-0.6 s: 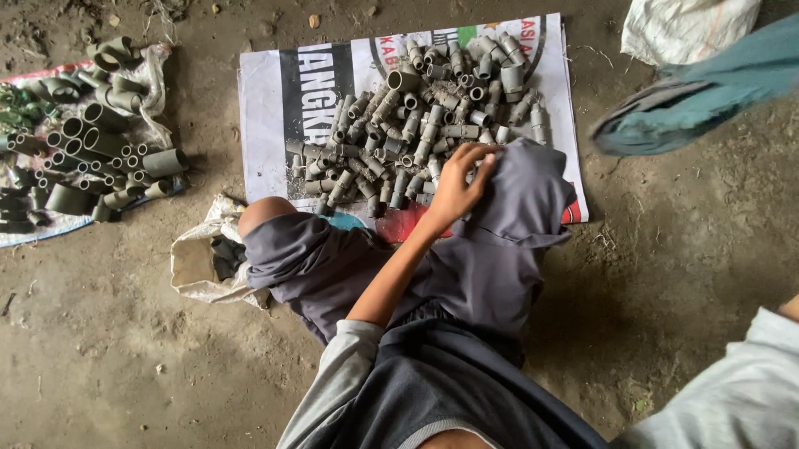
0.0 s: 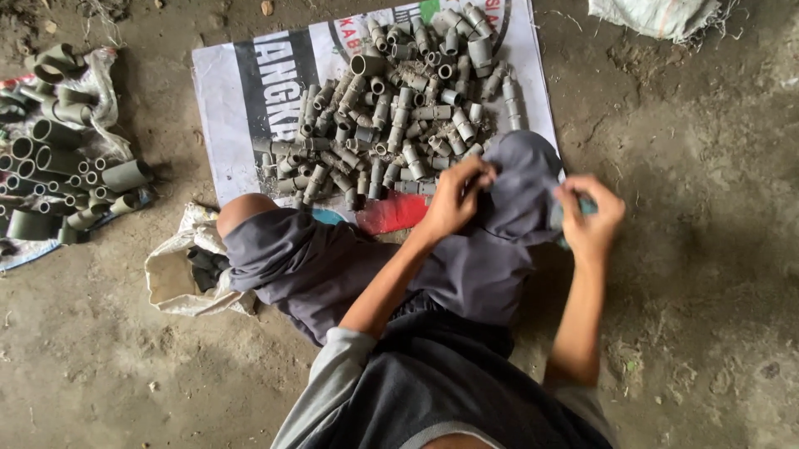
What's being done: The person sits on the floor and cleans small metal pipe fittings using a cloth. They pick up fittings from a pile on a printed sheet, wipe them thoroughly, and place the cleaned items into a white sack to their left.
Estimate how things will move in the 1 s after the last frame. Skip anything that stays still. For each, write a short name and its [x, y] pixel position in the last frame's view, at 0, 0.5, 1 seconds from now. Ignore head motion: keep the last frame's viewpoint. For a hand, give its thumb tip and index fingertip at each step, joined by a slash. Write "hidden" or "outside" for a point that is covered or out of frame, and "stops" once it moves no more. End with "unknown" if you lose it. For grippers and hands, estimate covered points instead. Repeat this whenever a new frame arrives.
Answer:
teal cloth: [574, 210] [572, 244] [566, 228]
left hand: [491, 176]/[493, 180] [483, 203]/[476, 198] [475, 204]/[469, 210]
right hand: [556, 185]/[560, 191] [547, 228]/[549, 227] [540, 217]/[540, 224]

